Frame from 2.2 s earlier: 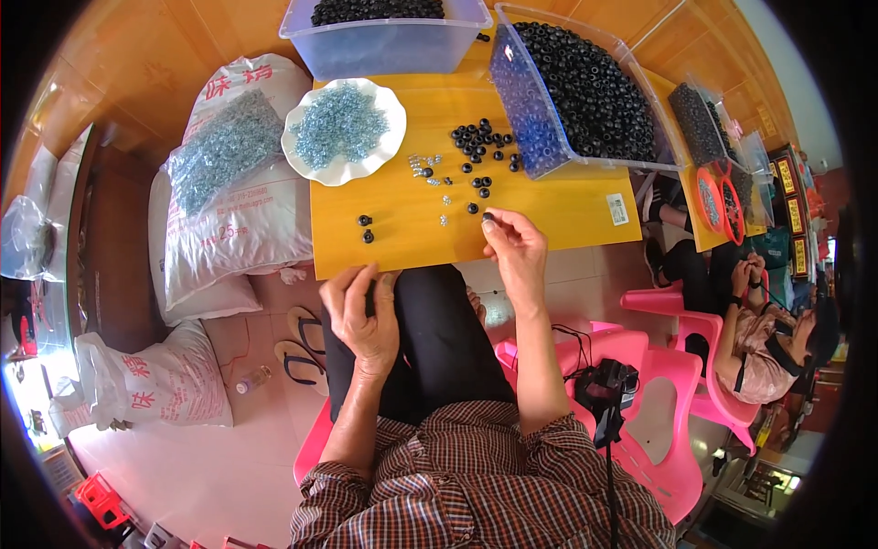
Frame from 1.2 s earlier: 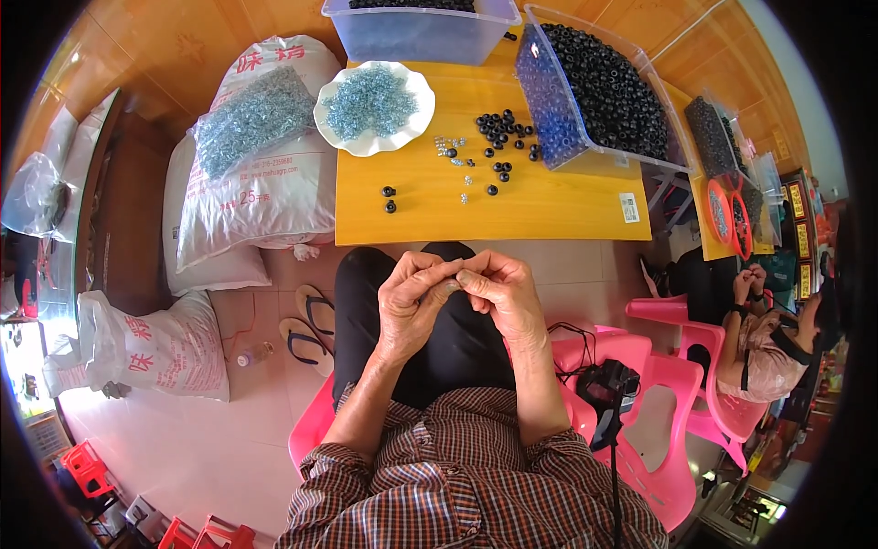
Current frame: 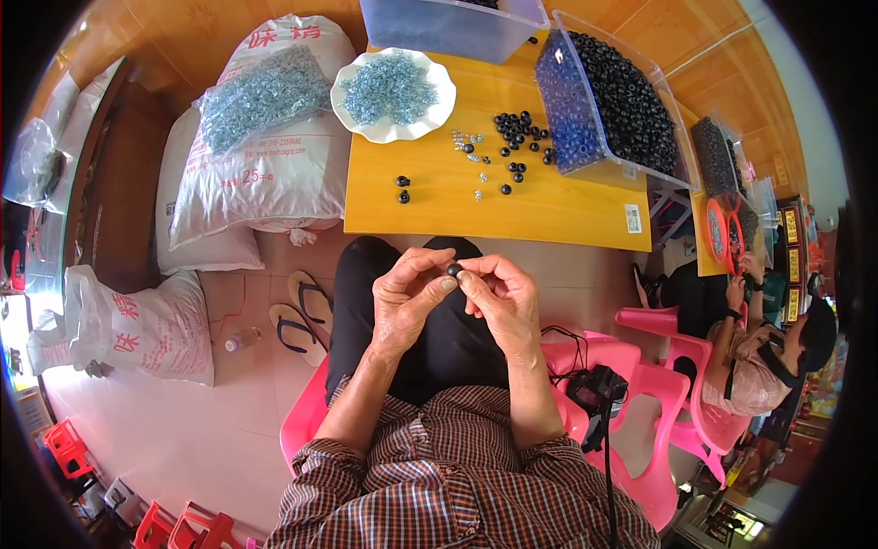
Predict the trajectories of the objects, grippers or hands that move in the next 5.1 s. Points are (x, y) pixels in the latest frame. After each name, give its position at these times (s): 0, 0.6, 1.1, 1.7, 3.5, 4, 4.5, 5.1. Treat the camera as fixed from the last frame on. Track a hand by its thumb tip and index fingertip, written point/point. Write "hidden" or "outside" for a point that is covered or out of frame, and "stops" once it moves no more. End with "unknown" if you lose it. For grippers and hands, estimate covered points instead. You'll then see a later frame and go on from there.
round black bead: (454, 270) (458, 277) (453, 277) (443, 276) (429, 261) (429, 260) (425, 259) (416, 255)
small clear plastic insert: hidden hidden hidden hidden hidden hidden (461, 163) (430, 253)
left hand: (453, 284)/(451, 256) (457, 293)/(450, 259) (456, 291)/(458, 261) (433, 285)/(444, 259) (423, 262)/(429, 253) (421, 261)/(428, 251) (416, 260)/(424, 249) (406, 260)/(415, 242)
right hand: (465, 274)/(461, 270) (469, 280)/(467, 268) (467, 281)/(466, 275) (463, 285)/(462, 274) (498, 181)/(499, 177) (467, 159)/(467, 153) (465, 164)/(465, 161) (439, 256)/(439, 249)

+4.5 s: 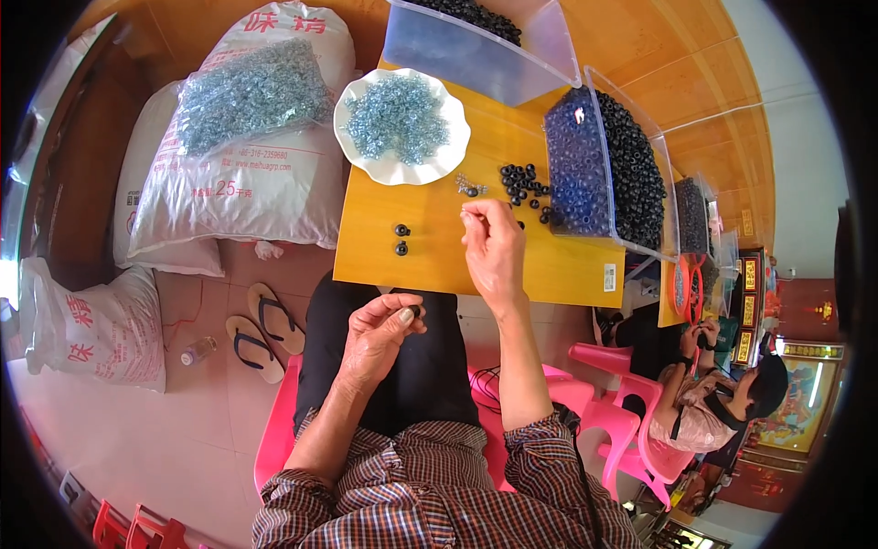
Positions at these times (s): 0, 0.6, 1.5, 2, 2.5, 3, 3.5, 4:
small clear plastic insert: (462, 213) (426, 312) (427, 319) hidden hidden hidden hidden hidden
small black cap: (486, 213) (486, 213) (486, 213) (486, 213) (486, 213) (486, 213) (469, 254) (447, 304)
right hand: (467, 215)/(467, 211) (435, 317)/(435, 310) (435, 323)/(437, 321) (431, 323)/(436, 320) (432, 322)/(434, 319) (499, 231)/(500, 227) (490, 217)/(493, 211) (451, 308)/(454, 299)

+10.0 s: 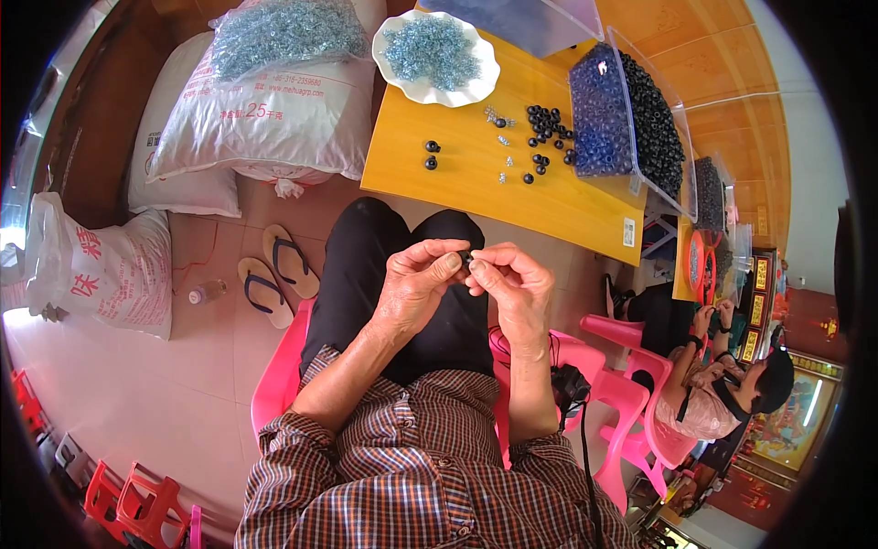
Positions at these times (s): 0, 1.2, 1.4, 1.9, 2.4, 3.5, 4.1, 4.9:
left hand: (450, 258)/(459, 243) (456, 266)/(464, 253) (452, 261)/(461, 249) (453, 262)/(465, 251) (455, 270)/(468, 263) (454, 258)/(462, 251) (445, 252)/(459, 240) (461, 273)/(467, 249)
right hand: (478, 264)/(478, 255) (469, 266)/(475, 263) (474, 268)/(476, 262) (477, 271)/(478, 264) (476, 276)/(475, 276) (471, 266)/(475, 259) (486, 266)/(483, 254) (490, 268)/(486, 255)

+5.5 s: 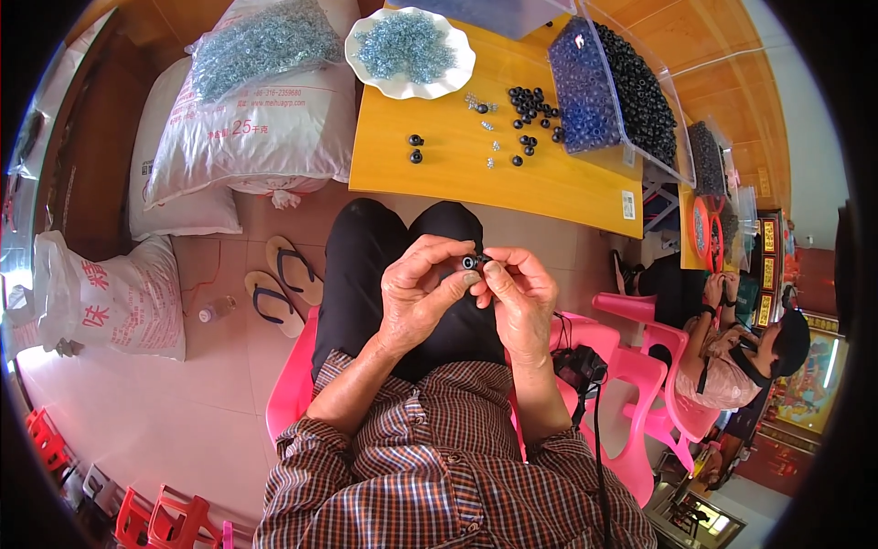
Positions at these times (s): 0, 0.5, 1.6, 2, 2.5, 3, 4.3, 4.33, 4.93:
left hand: (470, 276)/(470, 249) (442, 253)/(463, 243) (459, 263)/(472, 246) (451, 260)/(462, 249) (451, 259)/(461, 250) (447, 249)/(460, 243) stops
right hand: (493, 266)/(488, 253) (487, 270)/(484, 258) (479, 270)/(479, 260) (479, 264)/(478, 260) (475, 264)/(476, 264) (481, 259)/(473, 254) (475, 255)/(470, 252) stops

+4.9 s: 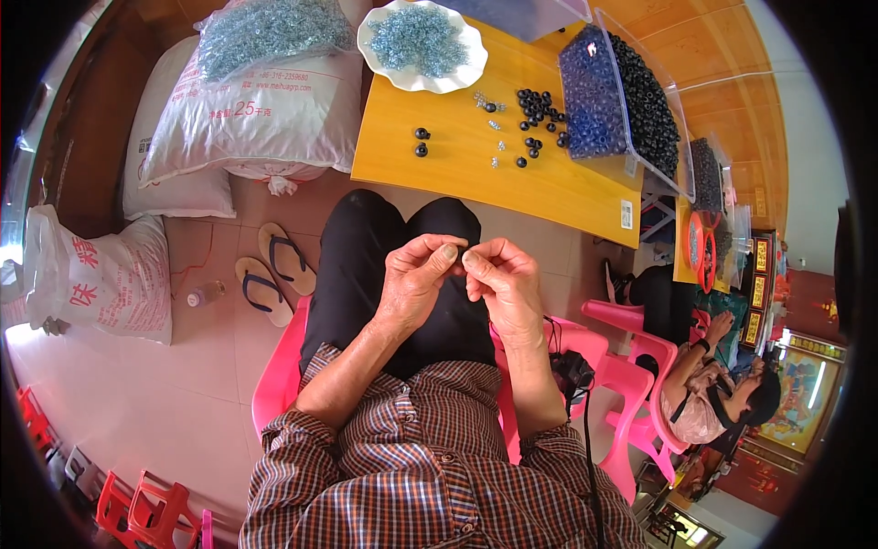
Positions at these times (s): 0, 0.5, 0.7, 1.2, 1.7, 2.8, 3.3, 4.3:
round black bead: (461, 253) (463, 265) (467, 269) (466, 260) (470, 260) (410, 154) stops
left hand: (447, 249)/(459, 242) (453, 263)/(464, 258) (460, 269)/(470, 265) (451, 256)/(461, 252) (457, 259)/(464, 249) (402, 164)/(398, 149) (396, 177)/(391, 148) (392, 193)/(385, 169)
right hand: (471, 254)/(473, 256) (471, 266)/(482, 271) (474, 270)/(486, 277) (478, 266)/(478, 264) (472, 269)/(476, 262) (449, 243)/(447, 237) (493, 177)/(494, 170) (485, 125)/(490, 117)

